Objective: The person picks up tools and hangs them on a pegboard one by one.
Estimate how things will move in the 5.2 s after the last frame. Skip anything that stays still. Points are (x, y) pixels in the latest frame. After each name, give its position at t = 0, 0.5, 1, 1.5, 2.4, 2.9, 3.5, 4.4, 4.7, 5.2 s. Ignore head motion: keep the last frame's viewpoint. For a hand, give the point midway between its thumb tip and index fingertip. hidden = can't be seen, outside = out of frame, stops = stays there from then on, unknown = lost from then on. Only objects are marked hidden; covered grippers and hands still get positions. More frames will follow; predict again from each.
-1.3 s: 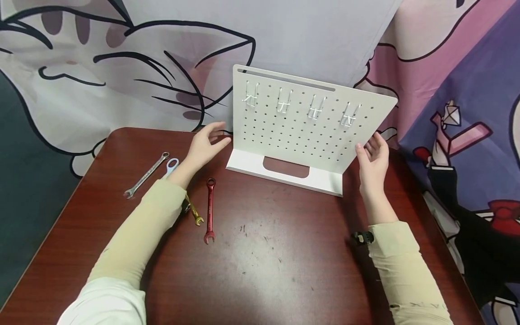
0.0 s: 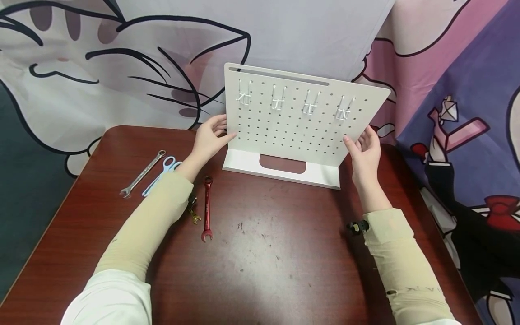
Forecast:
white pegboard stand: (290, 125) (278, 125) (267, 125) stops
left hand: (230, 123) (216, 128) (204, 130) (203, 130) (203, 131) (201, 132) (181, 143) (150, 162) stops
right hand: (355, 129) (342, 124) (331, 124) (338, 118) (344, 80) (335, 80) stops

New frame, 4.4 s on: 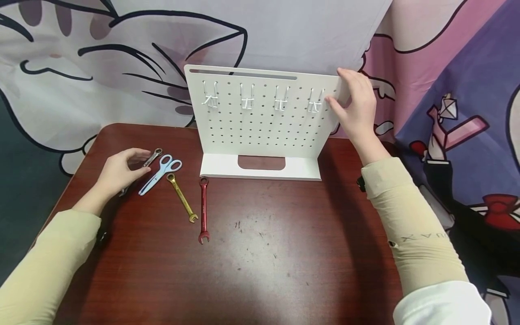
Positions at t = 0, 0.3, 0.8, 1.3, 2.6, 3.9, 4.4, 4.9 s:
silver wrench: (144, 168) (144, 169) (143, 169) (145, 168) (153, 154) (200, 129) (206, 127) (211, 124)
left hand: (146, 161) (145, 160) (145, 161) (146, 162) (155, 147) (199, 121) (207, 117) (210, 115)

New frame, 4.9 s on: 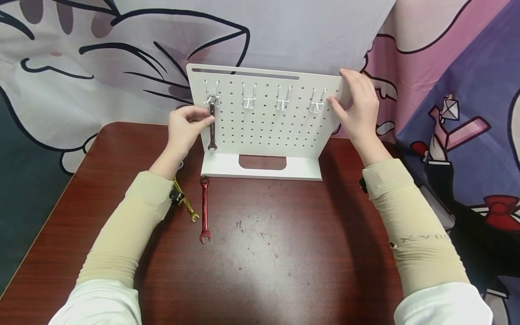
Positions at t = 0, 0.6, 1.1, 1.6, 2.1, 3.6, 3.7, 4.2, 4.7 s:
left hand: (212, 114) (207, 115) (183, 134) (165, 157) (157, 171) (154, 176) stops

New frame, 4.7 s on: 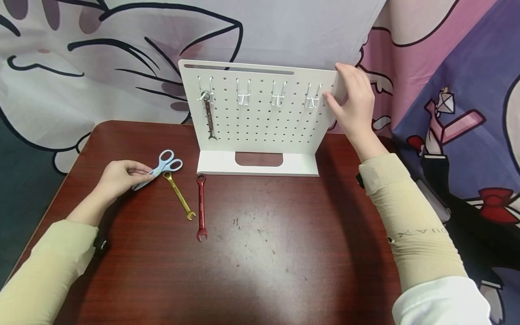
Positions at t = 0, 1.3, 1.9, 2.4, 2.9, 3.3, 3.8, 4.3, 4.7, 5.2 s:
light blue scissors: (158, 169) (199, 139) (231, 129) (241, 121) (241, 117) (243, 115) stops
left hand: (149, 174) (190, 145) (221, 134) (231, 128) (235, 122) (235, 122) (227, 130) (209, 149) (192, 171) (176, 182)

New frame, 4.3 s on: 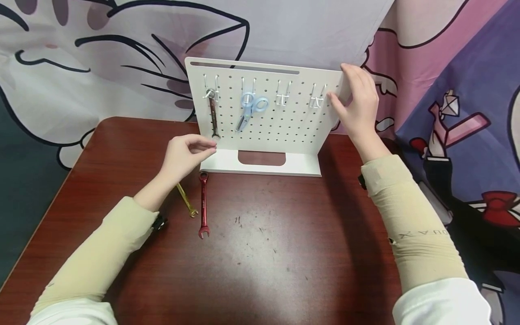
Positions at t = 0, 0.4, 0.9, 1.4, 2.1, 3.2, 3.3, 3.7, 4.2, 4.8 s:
gold wrench: (184, 195) (184, 195) (184, 195) (183, 194) (183, 194) (180, 198) (179, 198) (174, 198) (172, 196) (175, 185)
left hand: (213, 147) (196, 168) (180, 179) (173, 180) (173, 178) (162, 187) (161, 189) (155, 193) (153, 190) (160, 176)

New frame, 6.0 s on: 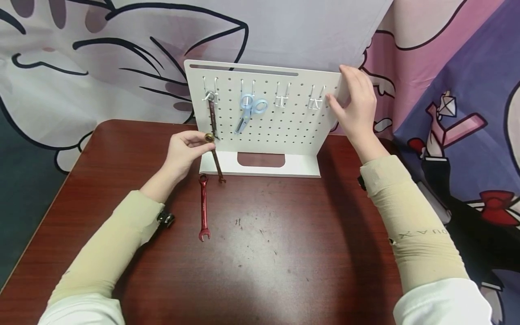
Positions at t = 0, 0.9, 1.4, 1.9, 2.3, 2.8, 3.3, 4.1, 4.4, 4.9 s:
gold wrench: (216, 159) (262, 144) (274, 135) (277, 129) (278, 128) (277, 124) (277, 123) (277, 119) stops
left hand: (210, 142) (262, 124) (276, 115) (279, 109) (280, 108) (278, 110) (278, 109) (277, 109) (273, 111) (266, 129)

